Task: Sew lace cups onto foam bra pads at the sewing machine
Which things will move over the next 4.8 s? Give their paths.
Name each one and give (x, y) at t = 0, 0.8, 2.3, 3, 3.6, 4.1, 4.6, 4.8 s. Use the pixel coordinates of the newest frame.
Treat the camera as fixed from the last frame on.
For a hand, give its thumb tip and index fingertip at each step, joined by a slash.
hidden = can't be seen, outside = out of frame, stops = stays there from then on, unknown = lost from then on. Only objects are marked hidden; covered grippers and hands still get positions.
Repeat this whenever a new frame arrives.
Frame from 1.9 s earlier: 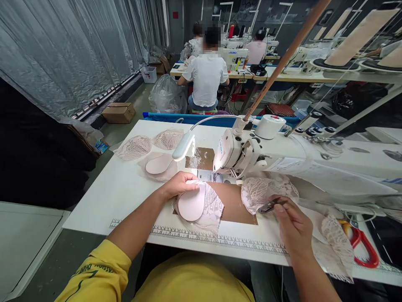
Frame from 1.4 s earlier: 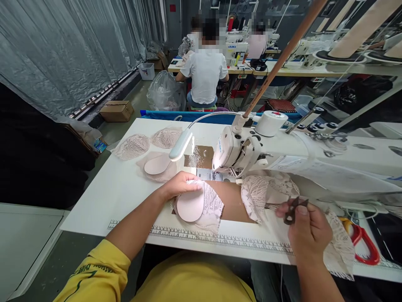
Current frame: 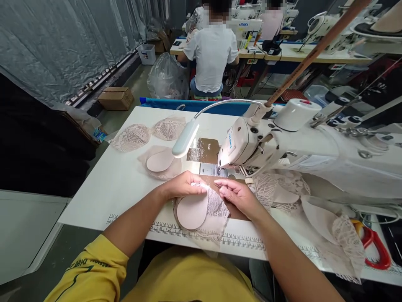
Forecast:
pink lace cup with foam pad: (201, 214) (202, 217) (205, 220) (207, 216) (206, 214) stops
dark metal thread snips: (221, 186) (212, 190) (217, 192) (220, 189) stops
left hand: (208, 191)/(207, 192) (210, 195)/(201, 199) (210, 196)/(205, 198) (208, 188)/(203, 193) (209, 188)/(207, 193) (208, 187)/(207, 191) (211, 189)/(211, 190) (216, 198)/(217, 181)
right hand: (220, 188)/(213, 182) (212, 193)/(207, 190) (210, 193)/(210, 192) (213, 190)/(211, 193) (213, 188)/(216, 195) (217, 184)/(220, 192) (216, 185)/(214, 191) (216, 187)/(213, 193)

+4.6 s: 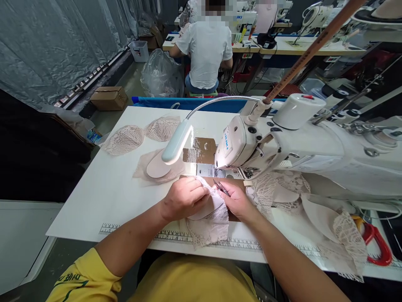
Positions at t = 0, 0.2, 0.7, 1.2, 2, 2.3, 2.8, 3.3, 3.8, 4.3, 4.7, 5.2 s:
pink lace cup with foam pad: (208, 216) (206, 217) (203, 223) (203, 225) (215, 220) (201, 221) (211, 222) (207, 224) stops
dark metal thread snips: (222, 188) (220, 189) (223, 191) (215, 195) (227, 189) (219, 195) (222, 186) (223, 200) (218, 190) (215, 192) (214, 192) (217, 188)
left hand: (209, 193)/(208, 194) (214, 202)/(215, 184) (212, 199)/(206, 199) (212, 200)/(209, 203) (193, 205)/(183, 203) (206, 196)/(199, 196) (210, 197)/(204, 200) (207, 202)/(210, 187) (208, 195)/(209, 196) (209, 200)/(210, 193) stops
right hand: (214, 189)/(212, 195) (213, 191)/(211, 196) (215, 193)/(211, 192) (213, 198)/(208, 196) (222, 197)/(221, 199) (214, 202)/(214, 204) (220, 187)/(217, 179) (212, 204)/(217, 208) (218, 192)/(213, 189) (213, 196)/(210, 195) (214, 196)/(212, 194) (217, 191)/(213, 188)

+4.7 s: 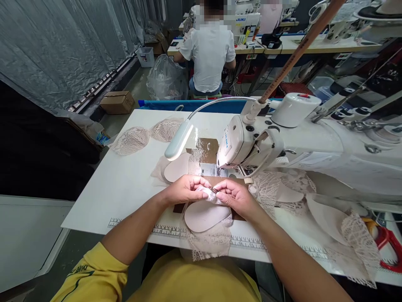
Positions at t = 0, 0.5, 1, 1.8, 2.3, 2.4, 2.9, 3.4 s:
pink lace cup with foam pad: (208, 221) (208, 220) (212, 227) (227, 235) (230, 229) (230, 229) (231, 235) (231, 235)
pink lace cup with foam pad: (176, 169) (176, 169) (183, 180) (183, 210) (186, 218) (186, 218) (188, 220) (187, 207)
dark metal thread snips: (216, 190) (218, 186) (208, 219) (213, 186) (214, 186) (210, 189) (210, 191) (213, 182)
left hand: (211, 198)/(211, 189) (210, 197)/(211, 189) (190, 173)/(191, 158) (203, 197)/(204, 183) (207, 195)/(204, 197) (207, 196)/(202, 198) (207, 198)/(201, 199) (193, 187)/(190, 189)
right hand: (216, 194)/(214, 192) (218, 189)/(215, 187) (216, 215)/(213, 221) (204, 189)/(205, 194) (212, 190)/(207, 185) (210, 192)/(206, 189) (205, 194)/(203, 183) (206, 185)/(204, 183)

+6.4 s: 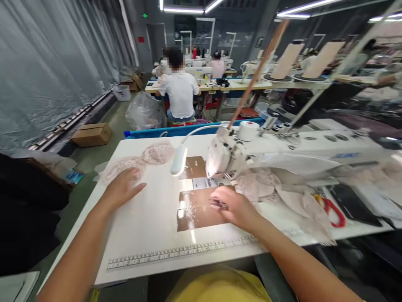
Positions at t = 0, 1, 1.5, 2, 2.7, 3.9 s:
dark metal thread snips: (219, 204) (255, 198) (279, 218) (254, 216) (188, 225) (234, 207)
pink lace and mesh cup with foam pad: hidden outside outside (168, 249) (165, 213) (167, 223)
left hand: (146, 184)/(143, 171) outside outside (167, 248)/(165, 225) (185, 247)/(185, 210) (182, 265)/(181, 221)
right hand: (217, 203)/(212, 198) (263, 200)/(253, 194) (283, 226)/(271, 215) (258, 229)/(246, 217) (183, 235)/(182, 237) (228, 215)/(224, 209)

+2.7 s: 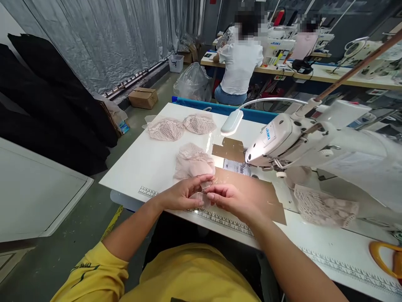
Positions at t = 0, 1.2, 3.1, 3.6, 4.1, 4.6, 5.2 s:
dark metal thread snips: (210, 191) (262, 201) (286, 204) stops
pink lace and mesh cup with foam pad: (195, 170) (197, 177) (270, 231) (248, 254) (243, 227) (240, 209) (230, 217)
left hand: (205, 205)/(214, 176) (200, 215)/(211, 182) (226, 220)/(228, 221) (246, 248)/(249, 229) (239, 204)/(222, 219) (244, 235)/(242, 213) (234, 210)/(229, 205)
right hand: (207, 194)/(203, 197) (256, 202)/(252, 196) unknown

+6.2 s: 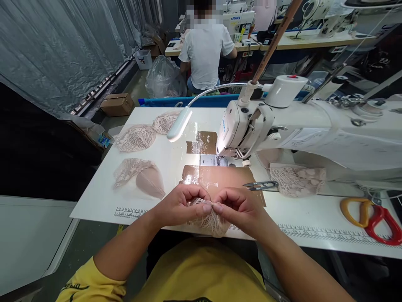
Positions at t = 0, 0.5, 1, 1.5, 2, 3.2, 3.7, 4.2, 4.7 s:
pink lace and mesh cup with foam pad: (207, 218) (205, 181) (204, 166) (208, 161) (209, 154) (158, 178) stops
pink lace and mesh cup with foam pad: (139, 177) (139, 177) (139, 177) (139, 177) (139, 177) (139, 194) (200, 200) (231, 200) (209, 204)
right hand: (212, 205)/(217, 211) (235, 186)/(233, 187) (227, 177)/(218, 179) (230, 175)/(219, 170) (229, 176)/(219, 171) (215, 187)/(209, 178) (203, 211)/(198, 196) (221, 249)/(224, 254) (223, 210)/(222, 208)

